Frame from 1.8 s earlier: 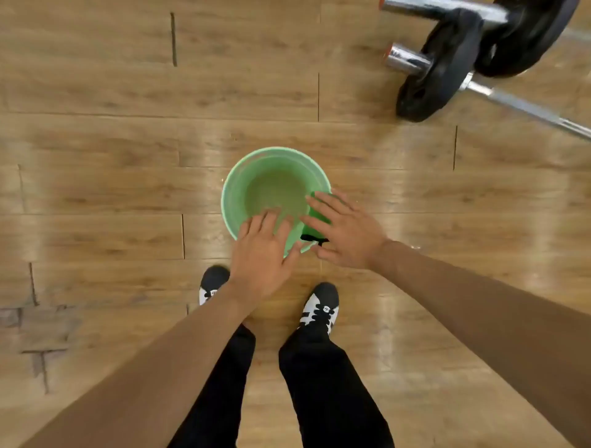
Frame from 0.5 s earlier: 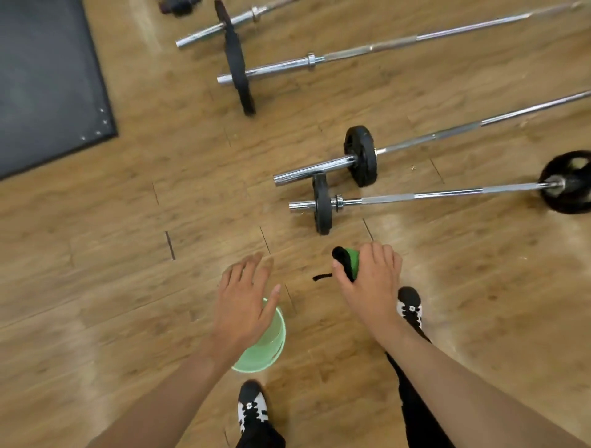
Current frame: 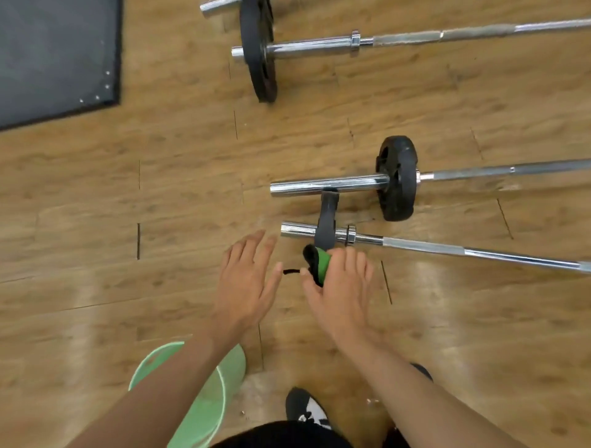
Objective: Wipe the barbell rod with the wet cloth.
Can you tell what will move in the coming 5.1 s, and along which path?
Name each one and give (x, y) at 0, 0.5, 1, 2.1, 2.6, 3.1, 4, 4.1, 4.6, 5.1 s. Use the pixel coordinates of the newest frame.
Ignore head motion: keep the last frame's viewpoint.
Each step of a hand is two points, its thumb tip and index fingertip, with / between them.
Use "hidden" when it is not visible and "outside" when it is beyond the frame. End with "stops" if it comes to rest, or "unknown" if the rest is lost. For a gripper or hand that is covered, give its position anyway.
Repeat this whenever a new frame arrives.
green cloth with black trim: (319, 263) (287, 224) (304, 231) (304, 244) (304, 248) (288, 249) (297, 281) stops
chrome barbell with black plates: (434, 248) (434, 248) (434, 248) (393, 255) (392, 259) (390, 260) (393, 289) (393, 287) stops
left hand: (277, 258)/(271, 238) (262, 233)/(262, 217) (300, 233)/(298, 218) (309, 248)/(307, 239) (311, 253)/(307, 245) (294, 251)/(288, 239) (304, 285)/(296, 277) (309, 290)/(305, 276) (303, 286)/(295, 274) (301, 284)/(296, 274)
right hand: (307, 269)/(326, 266) (281, 229)/(292, 228) (309, 234)/(315, 209) (316, 243)/(322, 221) (315, 250)/(322, 230) (316, 248)/(318, 234) (306, 282)/(322, 257) (307, 276)/(324, 253) (309, 282)/(323, 256) (309, 277)/(323, 253)

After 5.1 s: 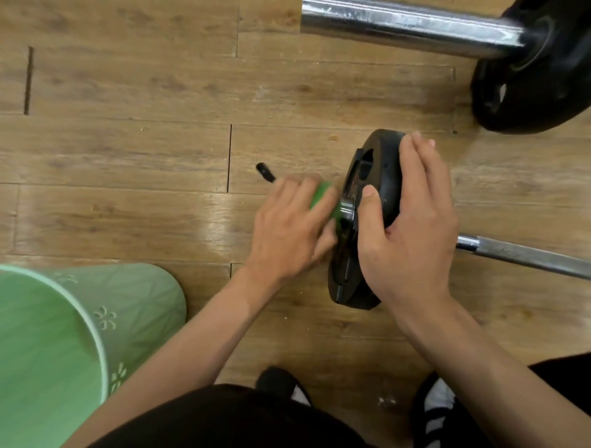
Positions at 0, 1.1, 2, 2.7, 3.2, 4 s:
green cloth with black trim: (321, 199) (340, 143) (325, 252) (305, 352) (316, 329) (308, 321)
chrome barbell with black plates: (478, 245) (494, 187) (487, 296) (457, 432) (458, 417) (461, 413)
left hand: (330, 209)/(321, 189) (345, 162)/(341, 133) (332, 247)/(316, 227) (308, 369)/(305, 335) (330, 350)/(326, 321) (313, 335)/(303, 315)
right hand: (374, 188)/(412, 143) (391, 131)/(444, 55) (358, 236)/(413, 186) (357, 426)/(406, 393) (368, 390)/(412, 343) (367, 387)/(401, 333)

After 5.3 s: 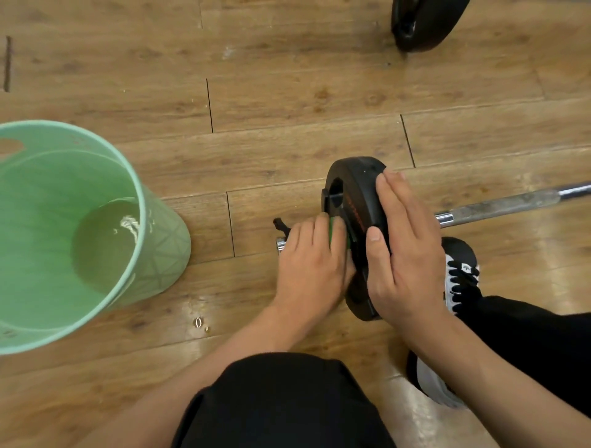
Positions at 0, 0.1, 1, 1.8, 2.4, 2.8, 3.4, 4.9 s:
green cloth with black trim: (329, 233) (326, 231) (325, 254) (337, 235) (325, 179) (476, 229) (421, 232) (390, 202)
chrome barbell with black plates: (453, 217) (453, 214) (462, 235) (464, 214) (515, 218) (533, 215) (502, 205) (476, 190)
left hand: (342, 242)/(328, 223) (329, 239)/(315, 220) (335, 259)/(317, 247) (341, 241)/(324, 224) (314, 136)/(306, 153) (500, 196)/(452, 192) (432, 192)/(404, 177) (419, 170)/(366, 117)
right hand: (379, 222)/(387, 177) (381, 214)/(387, 171) (360, 231)/(381, 188) (367, 164)/(377, 135) (362, 172)/(377, 131) (480, 185)/(474, 145) (429, 218)/(413, 182) (385, 214)/(374, 185)

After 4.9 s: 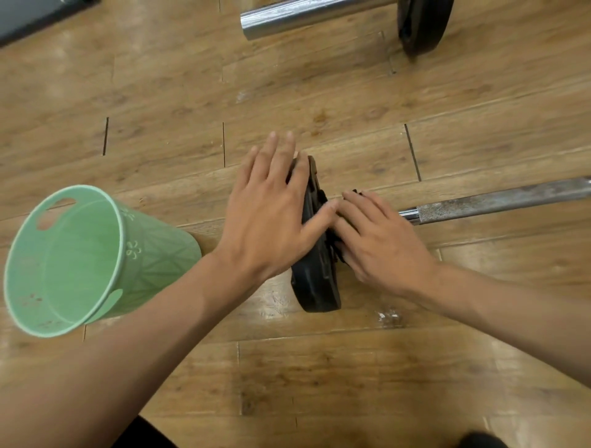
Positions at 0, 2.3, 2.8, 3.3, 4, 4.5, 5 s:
green cloth with black trim: (353, 226) hidden (356, 251) (353, 207) (349, 151) (350, 183) (359, 223)
chrome barbell with black plates: (419, 215) (442, 276) (426, 233) (418, 181) (416, 138) (422, 174) (437, 222)
left hand: (335, 201)/(297, 151) (375, 303)/(341, 231) (348, 231)/(312, 178) (341, 143)/(307, 119) (321, 85)/(309, 66) (355, 207)/(316, 151) (362, 232)/(324, 166)
right hand: (345, 239)/(339, 210) (345, 259)/(351, 265) (345, 248)/(345, 229) (340, 174)/(343, 175) (337, 168)/(338, 135) (335, 185)/(335, 174) (345, 228)/(351, 210)

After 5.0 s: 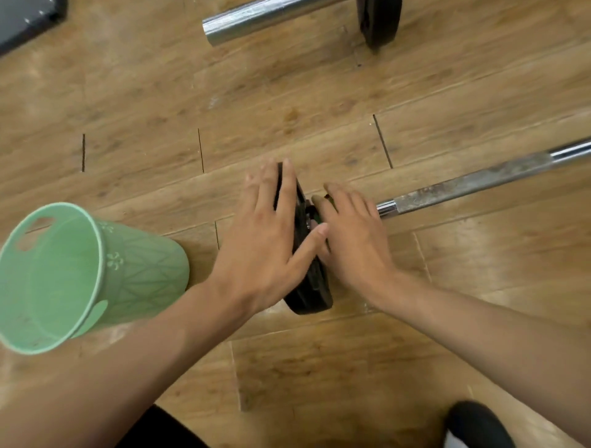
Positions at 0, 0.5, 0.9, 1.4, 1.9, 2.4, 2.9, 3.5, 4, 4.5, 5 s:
green cloth with black trim: (331, 214) (351, 268) (378, 278) (379, 248) (445, 177) (432, 150) (400, 156) (350, 152) (387, 165) (423, 195) (453, 239)
chrome barbell with black plates: (396, 206) (416, 258) (436, 255) (419, 229) (397, 195) (389, 166) (386, 161) (379, 138) (381, 162) (400, 204) (419, 250)
left hand: (326, 221)/(287, 163) (344, 292)/(310, 226) (344, 292)/(313, 226) (345, 255)/(315, 196) (329, 187)/(282, 139) (328, 158)/(280, 109) (320, 147)/(284, 110) (310, 125)/(273, 84) (328, 190)/(294, 137) (328, 219)/(320, 171) (343, 319)/(340, 270)
right hand: (316, 221)/(323, 202) (337, 274)/(333, 251) (377, 258)/(375, 244) (380, 227)/(378, 219) (433, 177)/(436, 172) (437, 139)/(441, 145) (399, 148)/(403, 141) (359, 149)/(359, 135) (389, 155)/(391, 152) (427, 183)/(431, 182) (463, 224)/(465, 219)

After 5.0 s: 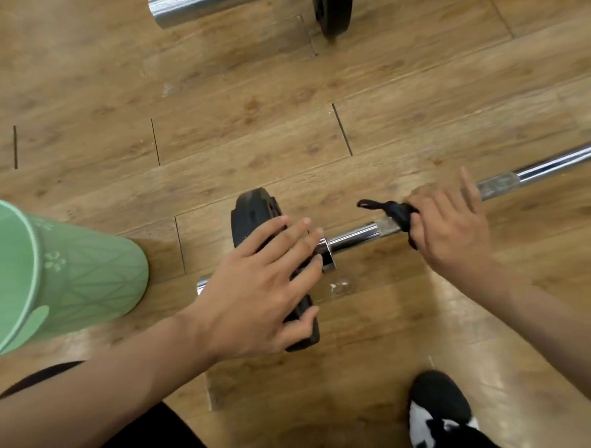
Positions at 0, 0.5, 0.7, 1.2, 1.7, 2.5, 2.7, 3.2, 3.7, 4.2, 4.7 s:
green cloth with black trim: (409, 218) (366, 225) (433, 186) (394, 191) (382, 168) (343, 137) (399, 143) (392, 171) (370, 192) (353, 175) (369, 183)
chrome barbell with black plates: (378, 228) (377, 227) (371, 214) (367, 206) (358, 181) (349, 138) (353, 149) (357, 177) (383, 190) (384, 177) (379, 179)
left hand: (309, 300)/(304, 253) (304, 275)/(308, 217) (282, 242)/(259, 168) (324, 254)/(302, 195) (306, 216)/(289, 179) (302, 135)/(277, 101) (316, 175)/(282, 134) (286, 224)/(277, 182) (303, 264)/(300, 205) (303, 202)/(287, 155) (303, 197)/(280, 147)
right hand: (417, 202)/(418, 198) (373, 219)/(371, 209) (444, 175)/(445, 175) (402, 184)/(402, 183) (390, 158)/(393, 165) (344, 133)/(346, 128) (406, 131)/(408, 130) (396, 158)/(400, 159) (367, 189)/(374, 177) (355, 175)/(365, 174) (384, 180)/(380, 169)

